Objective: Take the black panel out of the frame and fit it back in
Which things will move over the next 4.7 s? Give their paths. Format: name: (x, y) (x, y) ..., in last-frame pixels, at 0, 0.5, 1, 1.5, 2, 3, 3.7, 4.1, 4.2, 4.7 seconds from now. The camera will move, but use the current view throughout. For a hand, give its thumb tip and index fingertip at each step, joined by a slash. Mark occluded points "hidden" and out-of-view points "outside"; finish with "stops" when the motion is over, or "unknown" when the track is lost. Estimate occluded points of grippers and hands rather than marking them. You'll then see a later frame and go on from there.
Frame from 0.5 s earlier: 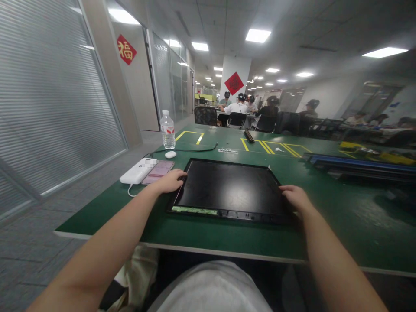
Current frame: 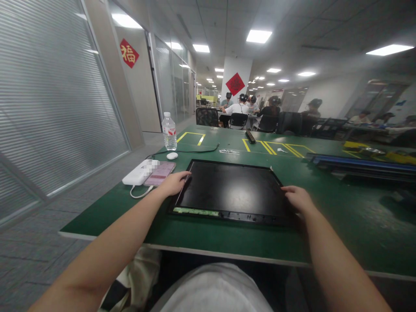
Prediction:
black flat display panel: (231, 187) (233, 184) (231, 183) (231, 183) (230, 184) (235, 178) stops
left hand: (185, 181)/(192, 175) (190, 176)/(192, 166) (193, 176)/(190, 166) (194, 178)/(193, 168) (194, 179)/(193, 170) (192, 179)/(191, 165) (192, 176)/(188, 164) (193, 177)/(188, 166) stops
right hand: (287, 197)/(280, 190) (288, 196)/(281, 190) (287, 196)/(281, 190) (286, 195)/(280, 190) (284, 194)/(280, 190) (287, 184)/(286, 184) stops

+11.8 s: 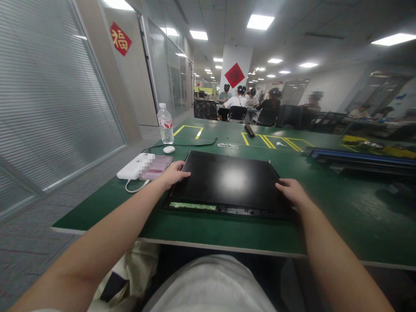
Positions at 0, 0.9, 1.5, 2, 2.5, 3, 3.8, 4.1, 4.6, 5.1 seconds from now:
right hand: (275, 184)/(275, 181) (275, 186)/(273, 181) (275, 186)/(275, 183) (276, 186)/(275, 183) (278, 189)/(274, 181) (278, 187)/(275, 180) (280, 189)/(276, 180) stops

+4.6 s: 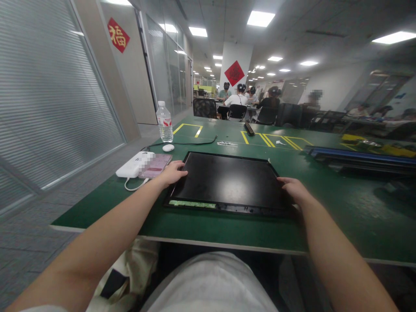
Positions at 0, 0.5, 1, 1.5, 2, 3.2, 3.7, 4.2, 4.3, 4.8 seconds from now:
left hand: (189, 173)/(188, 168) (192, 188)/(197, 173) (186, 200)/(199, 179) (187, 198)/(202, 182) (183, 175)/(186, 170) (178, 174)/(180, 169) (179, 176)/(184, 174) (185, 166)/(185, 160) (187, 165)/(186, 159) (187, 168)/(181, 158)

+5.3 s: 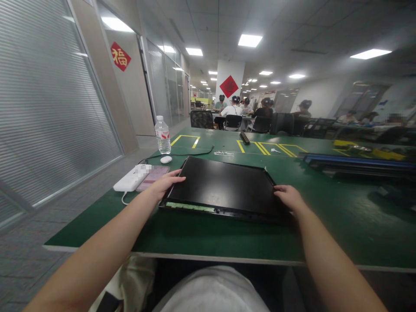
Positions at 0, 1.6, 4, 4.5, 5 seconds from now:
black flat display panel: (224, 185) (224, 176) hidden (296, 176) (291, 169)
left hand: (187, 180)/(185, 170) (184, 171)/(182, 155) (193, 192)/(194, 186) (188, 191)/(193, 185) (188, 187)/(192, 180)
right hand: (275, 193)/(272, 189) (277, 181)/(276, 181) unknown

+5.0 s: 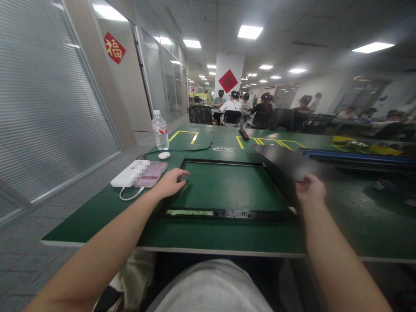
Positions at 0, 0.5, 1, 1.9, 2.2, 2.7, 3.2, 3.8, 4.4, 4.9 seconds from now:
black flat display panel: (289, 165) (259, 161) (239, 166) (216, 170) (216, 170) (220, 176) (222, 177) (224, 178) stops
left hand: (186, 182)/(191, 176) (183, 163)/(186, 163) (172, 159)/(183, 158) (167, 162)/(174, 154) (169, 165)/(176, 156) (181, 169)/(179, 162) (184, 173)/(181, 164) (185, 174)/(182, 166) (187, 177)/(183, 169) (188, 178)/(184, 170)
right hand: (304, 173)/(310, 172) (303, 174)/(305, 168) (296, 174)/(290, 167) (281, 179)/(273, 174) (286, 177)/(277, 173) (282, 178)/(281, 177) (282, 178)/(283, 178) (282, 178)/(282, 179) (280, 180)/(280, 182) (281, 182)/(278, 184)

